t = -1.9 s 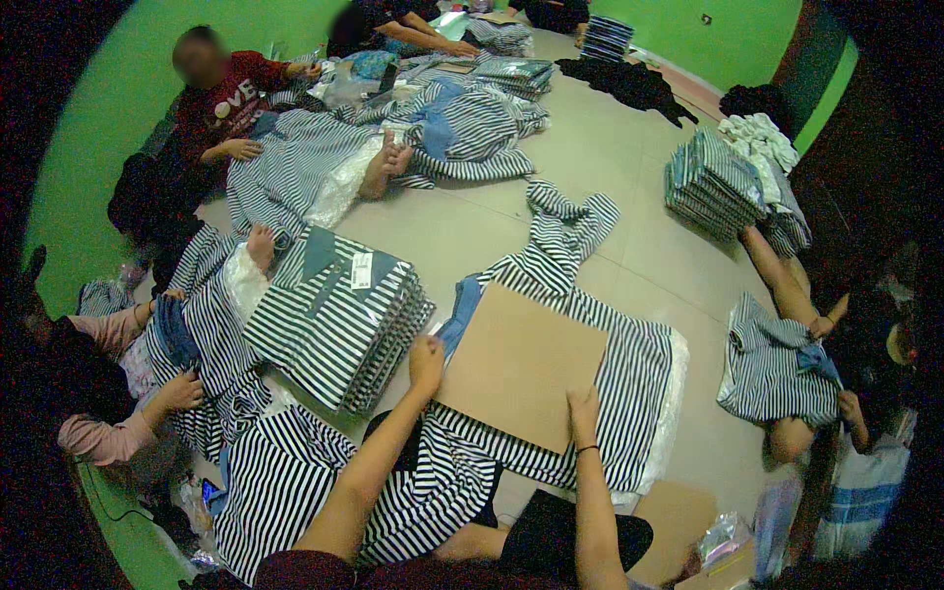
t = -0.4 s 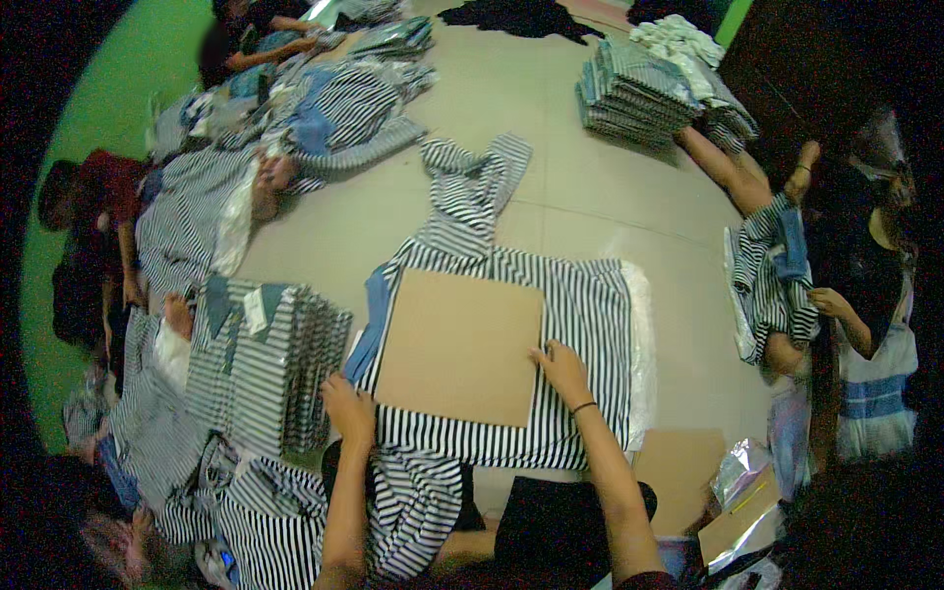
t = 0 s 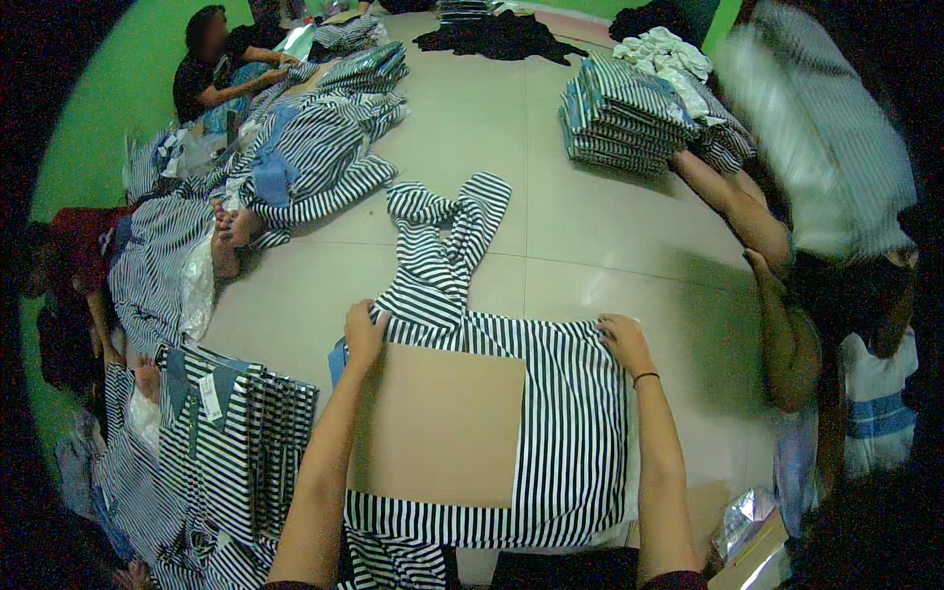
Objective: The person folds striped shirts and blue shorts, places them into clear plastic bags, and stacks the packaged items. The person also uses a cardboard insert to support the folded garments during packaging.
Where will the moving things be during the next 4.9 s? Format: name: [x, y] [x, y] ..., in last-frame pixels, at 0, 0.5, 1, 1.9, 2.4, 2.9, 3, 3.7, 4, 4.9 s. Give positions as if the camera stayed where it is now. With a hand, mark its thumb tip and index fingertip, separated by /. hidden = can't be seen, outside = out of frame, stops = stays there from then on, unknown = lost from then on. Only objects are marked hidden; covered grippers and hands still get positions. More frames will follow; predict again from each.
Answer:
left hand: [381, 314]/[371, 303] [371, 303]/[364, 288] [402, 353]/[397, 328] [358, 467]/[353, 468] [367, 483]/[363, 492] [354, 478]/[342, 479] [352, 481]/[335, 480] [367, 459]/[384, 410] [367, 457]/[383, 408] [374, 471]/[374, 416]
right hand: [606, 335]/[605, 322] [651, 320]/[656, 310] [578, 377]/[594, 344] [394, 486]/[380, 447] [387, 481]/[378, 432] [385, 473]/[375, 428] [385, 472]/[375, 428] outside outside [590, 517]/[595, 503]

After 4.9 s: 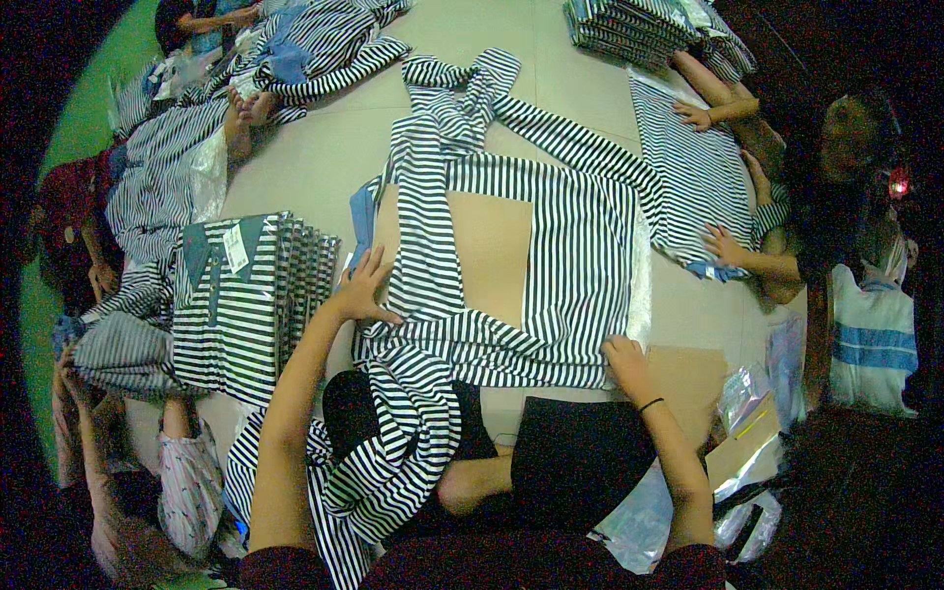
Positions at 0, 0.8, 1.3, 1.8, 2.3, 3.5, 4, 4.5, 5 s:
striped shirt with blue collar and white hem: [531, 276] [524, 267] [547, 268] [518, 249] [500, 258] [504, 265] [500, 264] stops
left hand: [395, 320]/[393, 266] [375, 277]/[385, 251] [398, 270]/[402, 254] [410, 274]/[404, 252] [386, 274]/[383, 254] [386, 284]/[386, 272] [385, 284]/[388, 275] [386, 282]/[391, 274] [438, 286]/[435, 255]
right hand: [603, 365]/[608, 348] [600, 337]/[597, 324] [533, 231]/[537, 217] [464, 143]/[467, 130] [630, 256]/[627, 241] [638, 290]/[647, 290] [629, 286]/[632, 276] [631, 283]/[643, 270] [589, 307]/[608, 274]

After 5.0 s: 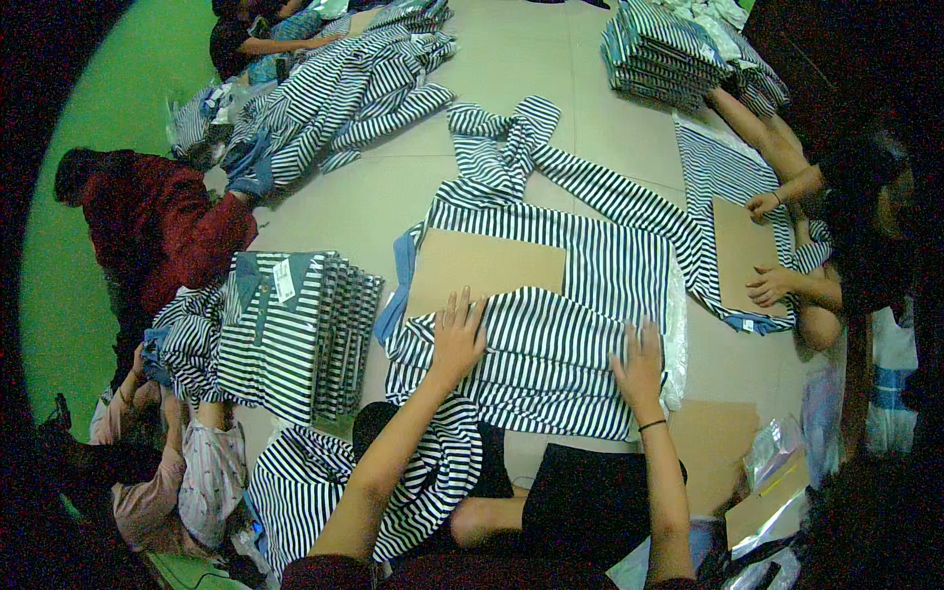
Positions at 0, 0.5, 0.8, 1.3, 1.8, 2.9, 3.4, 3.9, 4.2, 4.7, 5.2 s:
left hand: [474, 330]/[472, 300] [494, 305]/[478, 271] [503, 305]/[486, 269] [483, 308]/[467, 276] [431, 319]/[450, 308] [503, 313]/[501, 288] [472, 460]/[460, 440] [434, 449]/[427, 432] [458, 445]/[445, 423] [443, 464]/[445, 453] [442, 464]/[435, 455]
right hand: [619, 358]/[639, 326] [538, 231]/[544, 218] [487, 170]/[500, 166] [554, 362]/[540, 355] [658, 283]/[654, 276] [594, 307]/[598, 285] [473, 478]/[482, 448] [475, 464]/[476, 446] [482, 446]/[488, 431] [479, 462]/[474, 443] [474, 471]/[476, 455]

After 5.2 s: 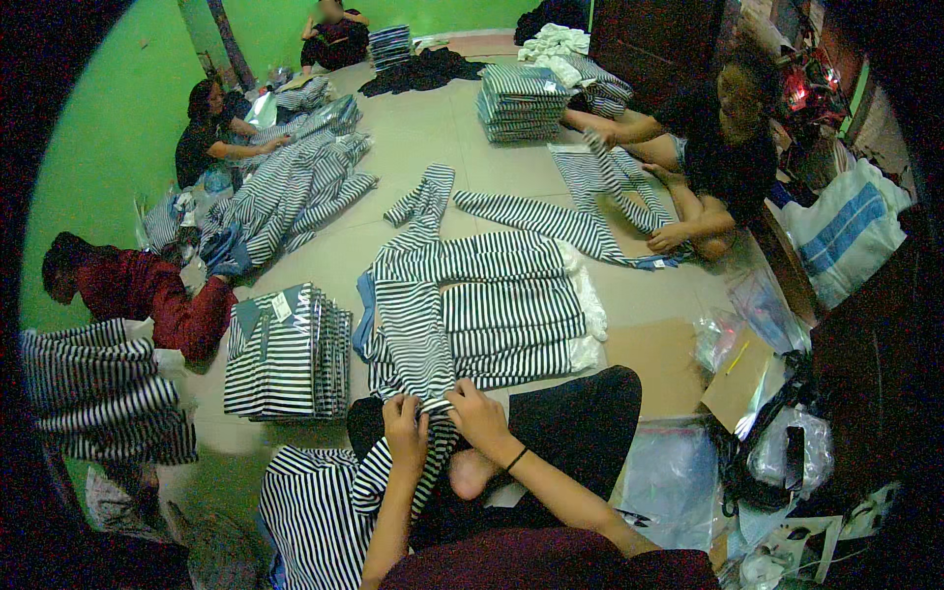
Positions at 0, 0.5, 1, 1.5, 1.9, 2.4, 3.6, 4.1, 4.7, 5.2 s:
striped shirt with blue collar and white hem: [466, 292] [464, 300] [457, 300] [448, 287] [451, 286] [466, 311] [459, 303] [456, 297] [469, 304] [471, 310]
left hand: [425, 412]/[417, 402] [443, 436]/[439, 421] [442, 447]/[445, 433] [441, 424]/[428, 383] [405, 327]/[405, 323] [399, 300]/[391, 305] [390, 280]/[380, 269] [394, 274]/[380, 258] [473, 349]/[468, 337] [580, 352]/[581, 347]
right hand: [452, 412]/[450, 397] [461, 424]/[456, 411] [471, 441]/[462, 429] [446, 407]/[457, 391] [430, 317]/[437, 307] [428, 290]/[430, 278] [414, 269]/[421, 265] [401, 284]/[397, 272] [476, 274]/[478, 262] [553, 263]/[559, 259]

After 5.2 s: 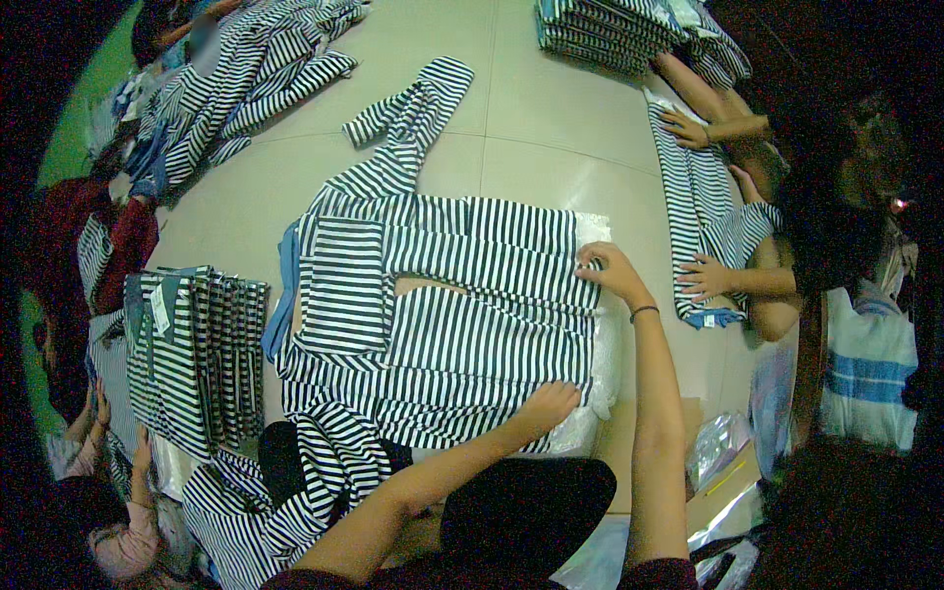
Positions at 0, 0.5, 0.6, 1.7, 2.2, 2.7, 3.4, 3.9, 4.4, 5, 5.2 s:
striped shirt with blue collar and white hem: [440, 302] [402, 304] [369, 305] [402, 312] [411, 310] [442, 309] [462, 328] [465, 446] [512, 542] [531, 579] [528, 579]
left hand: [566, 407]/[570, 400] [453, 407]/[459, 394] [389, 399]/[388, 381] [379, 243]/[379, 224] [346, 276]/[335, 253] [431, 381]/[440, 348] [455, 342]/[452, 304] [432, 348]/[427, 323] [504, 527]/[496, 513] outside outside
right hand: [578, 272]/[588, 265] [495, 208]/[496, 202] [401, 204]/[403, 203] [367, 399]/[353, 392] [439, 390]/[435, 376] [456, 382]/[471, 352] [457, 381]/[482, 366] [485, 486]/[494, 440] [499, 554]/[516, 511] [503, 576]/[526, 537] [504, 573]/[521, 542]

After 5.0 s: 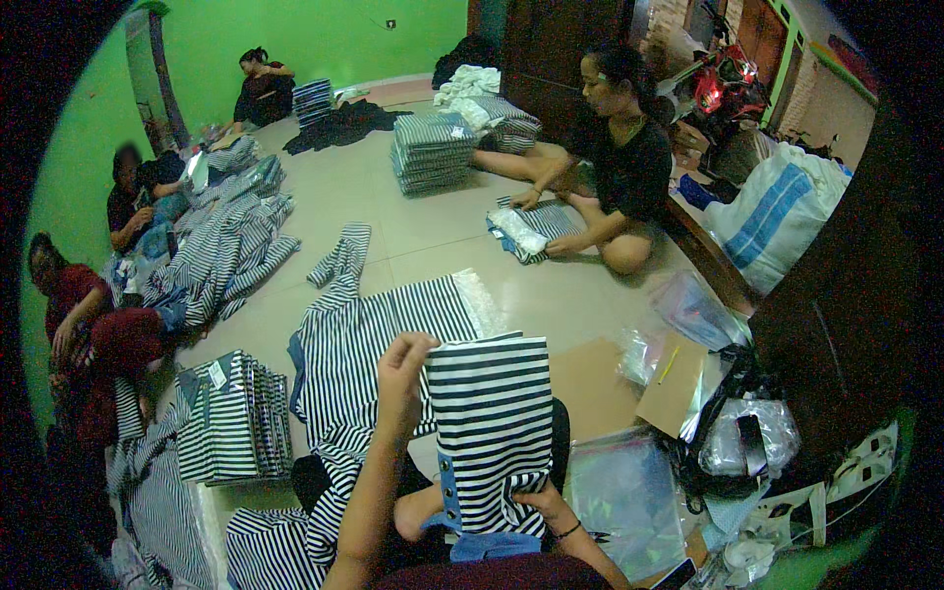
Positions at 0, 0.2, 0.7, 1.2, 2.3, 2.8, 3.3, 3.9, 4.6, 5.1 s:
striped shirt with blue collar and white hem: [491, 435] [490, 438] [495, 423] [478, 417] [444, 408] [462, 407] [458, 411] [443, 399] [429, 397] [428, 402]
left hand: [424, 339]/[431, 342] [424, 340]/[426, 340] [433, 335]/[432, 327] [399, 344]/[400, 329] [463, 467]/[437, 434] [449, 459]/[410, 417] [417, 439]/[404, 427] [379, 458]/[407, 437] [397, 454]/[401, 446] [444, 484]/[409, 447]
right hand: [507, 500]/[511, 466] [508, 498]/[507, 468] [514, 486]/[516, 454] [514, 470]/[518, 431] [474, 464]/[484, 425] [479, 458]/[485, 429] [498, 452]/[485, 437] [497, 451]/[484, 441] [489, 455]/[477, 446] [484, 447]/[474, 452]

